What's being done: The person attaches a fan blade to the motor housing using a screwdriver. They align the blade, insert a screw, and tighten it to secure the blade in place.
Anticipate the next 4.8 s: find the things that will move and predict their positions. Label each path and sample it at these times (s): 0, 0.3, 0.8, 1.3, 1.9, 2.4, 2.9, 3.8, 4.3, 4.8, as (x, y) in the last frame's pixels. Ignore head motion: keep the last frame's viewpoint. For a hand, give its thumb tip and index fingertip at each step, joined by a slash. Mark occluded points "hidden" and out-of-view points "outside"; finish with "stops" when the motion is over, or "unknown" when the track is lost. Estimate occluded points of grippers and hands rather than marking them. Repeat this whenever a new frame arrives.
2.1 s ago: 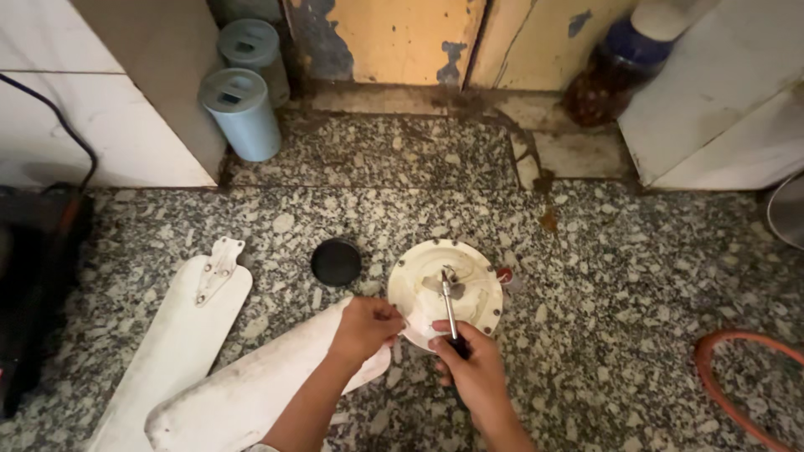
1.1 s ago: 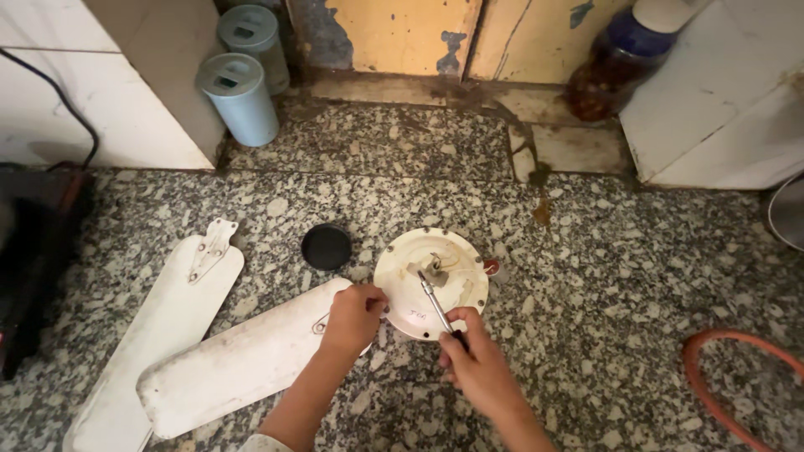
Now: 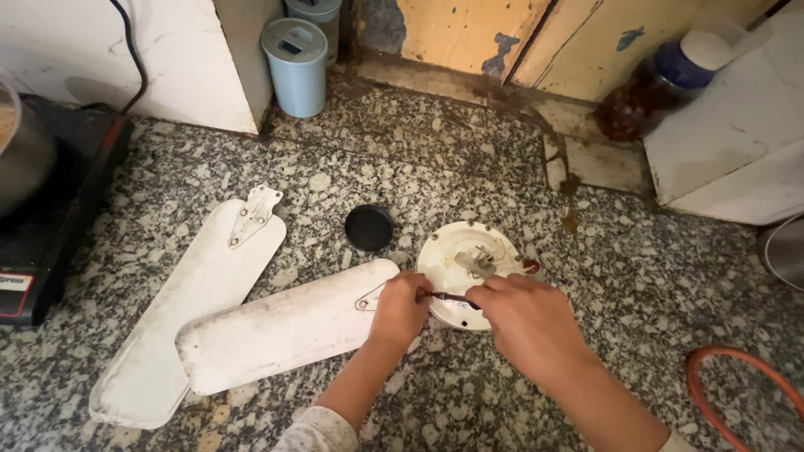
black-handled screwdriver: (462, 299) (456, 298) (451, 295) (450, 295) (450, 295) (450, 293) (446, 289) (441, 284) (436, 288) (444, 277)
left hand: (427, 301)/(428, 291) (425, 300)/(428, 292) (426, 300)/(428, 291) (427, 301)/(428, 291) (424, 302)/(427, 292) (426, 301)/(428, 291) (429, 301)/(429, 292) (426, 300)/(432, 288) (428, 304)/(435, 287) (445, 297)/(442, 281)
right hand: (505, 314)/(477, 303) (498, 312)/(475, 301) (488, 303)/(469, 296) (486, 302)/(466, 295) (479, 301)/(467, 295) (472, 304)/(469, 296) (443, 298)/(446, 268) (441, 298)/(468, 286) (434, 291)/(464, 281) (454, 288)/(442, 272)

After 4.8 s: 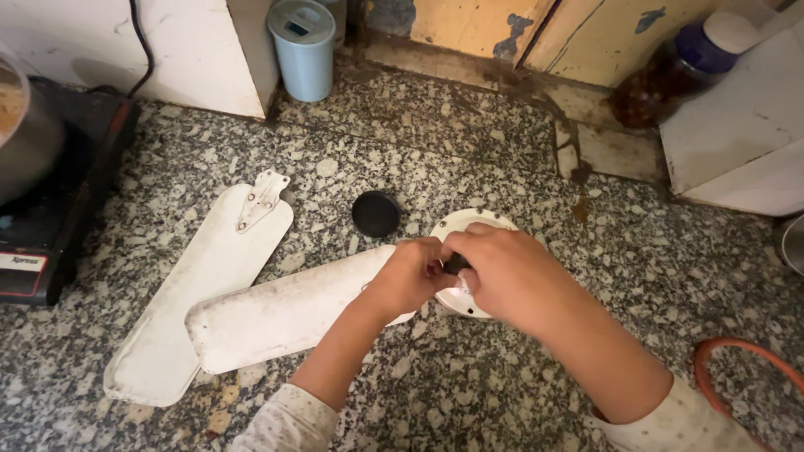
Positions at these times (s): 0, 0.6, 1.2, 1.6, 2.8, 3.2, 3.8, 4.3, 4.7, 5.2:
black-handled screwdriver: (454, 264) (453, 272) (440, 286) (443, 285) (460, 285) (447, 286) (457, 281) (445, 286) stops
white fan blade with grimy edges: (301, 310) (299, 314) (295, 316) (292, 322) (292, 334) stops
left hand: (453, 284)/(451, 267) (442, 294)/(443, 263) (404, 335)/(406, 246) (401, 335)/(409, 249) (410, 337)/(412, 252) stops
right hand: (464, 276)/(452, 259) (485, 282)/(460, 262) (481, 293)/(474, 291) (453, 285)/(474, 291) (479, 302)/(490, 272) (465, 290)/(486, 279) (486, 293)/(471, 257) (463, 294)/(469, 278) (477, 298)/(496, 302) (487, 299)/(485, 291)

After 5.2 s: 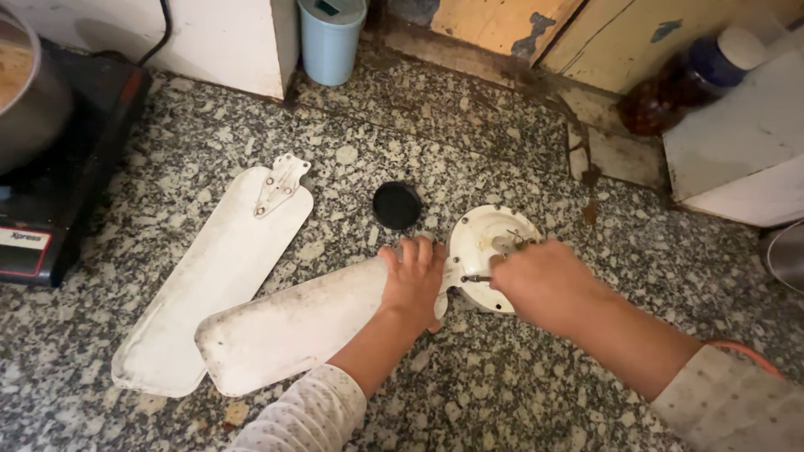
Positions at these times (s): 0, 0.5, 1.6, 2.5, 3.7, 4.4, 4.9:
black-handled screwdriver: (481, 279) (479, 280) (494, 274) (495, 275) (478, 277) (485, 283) (495, 287)
right hand: (518, 293)/(515, 286) (527, 272)/(511, 269) (519, 297)/(519, 259) (517, 292)/(528, 260) (524, 292)/(497, 277) (525, 304)/(504, 294) (503, 298)/(500, 293)

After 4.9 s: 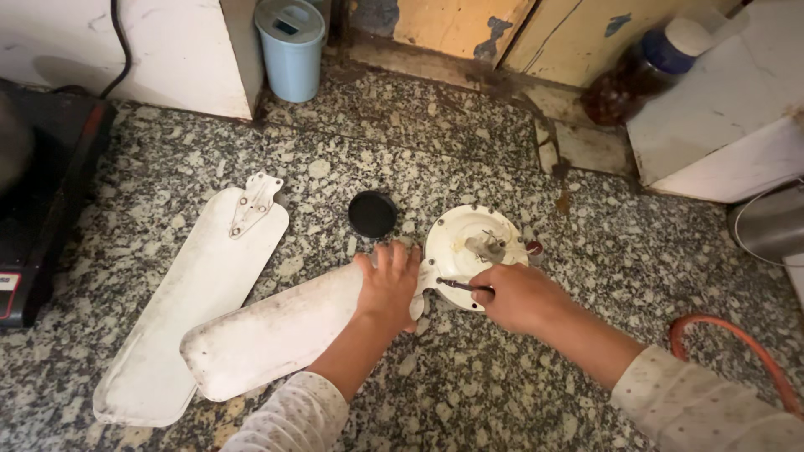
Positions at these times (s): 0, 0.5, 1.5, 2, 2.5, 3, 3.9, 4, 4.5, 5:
black-handled screwdriver: (469, 288) (470, 283) (530, 313) (523, 303) (500, 297) (471, 283) (447, 275) (447, 275) (443, 276) (442, 280)
round white fan motor housing: (475, 256) (475, 256) (489, 254) (460, 249) (465, 250) (471, 259) stops
white fan blade with grimy edges: (294, 328) (298, 339) outside (699, 372) (569, 299) (565, 328) (558, 387) stops
left hand: (410, 332)/(412, 247) (408, 323)/(414, 240) (514, 373)/(467, 316) (449, 288)/(419, 262) (438, 274)/(410, 238) (438, 286)/(412, 245) stops
right hand: (476, 297)/(474, 293) (478, 286)/(481, 292) (527, 331)/(523, 321) (524, 320)/(524, 311) (512, 303)/(512, 310) (481, 300)/(470, 284) (463, 281)/(477, 290) (470, 288)/(477, 290) (460, 288)/(472, 282) (471, 298)/(472, 296)

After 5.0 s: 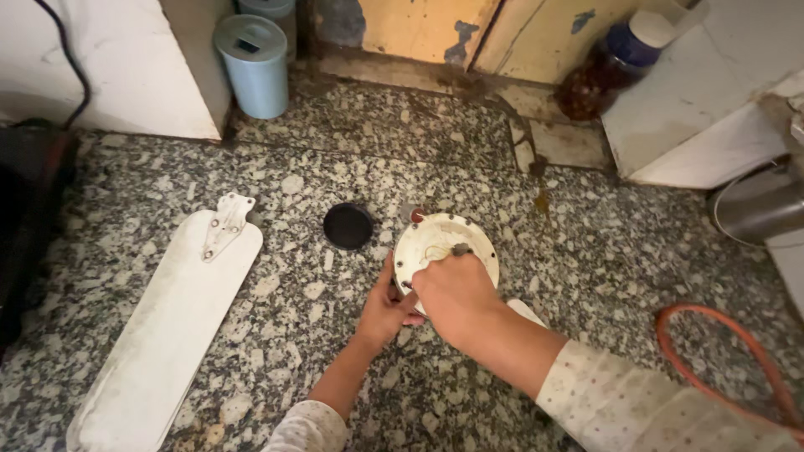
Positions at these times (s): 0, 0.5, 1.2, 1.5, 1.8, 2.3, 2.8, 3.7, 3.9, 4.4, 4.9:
right hand: (440, 301)/(442, 299) (432, 297)/(447, 290) (427, 287)/(447, 285) (432, 299)/(450, 283) (434, 301)/(444, 272) (432, 284)/(453, 282) (432, 299)/(441, 264) (433, 286)/(455, 281) (423, 296)/(449, 277) (430, 284)/(451, 280) (430, 295)/(444, 272)

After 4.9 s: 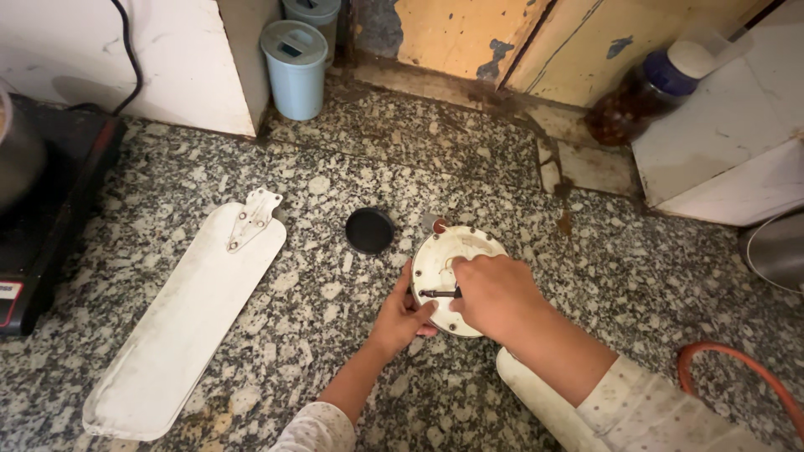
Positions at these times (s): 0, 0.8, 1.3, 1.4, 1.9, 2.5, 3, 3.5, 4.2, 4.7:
black-handled screwdriver: (447, 294) (433, 294) (444, 292) (447, 295) (460, 279) (476, 278) (469, 290) (490, 283) (462, 267) (453, 260)
left hand: (435, 305)/(408, 262) (434, 306)/(408, 263) (435, 306)/(408, 263) (438, 308)/(414, 256) (416, 294)/(411, 280) (414, 285)/(411, 288) (375, 212)/(374, 211) (429, 257)/(423, 247) (435, 277)/(420, 252) (435, 279)/(417, 253)
right hand: (452, 305)/(468, 283) (446, 293)/(472, 290) (454, 303)/(468, 286) (456, 308)/(462, 280) (486, 283)/(498, 288) (514, 298)/(499, 307) (501, 306)/(483, 308) (516, 286)/(482, 295) (465, 277)/(460, 268) (459, 269)/(454, 262)

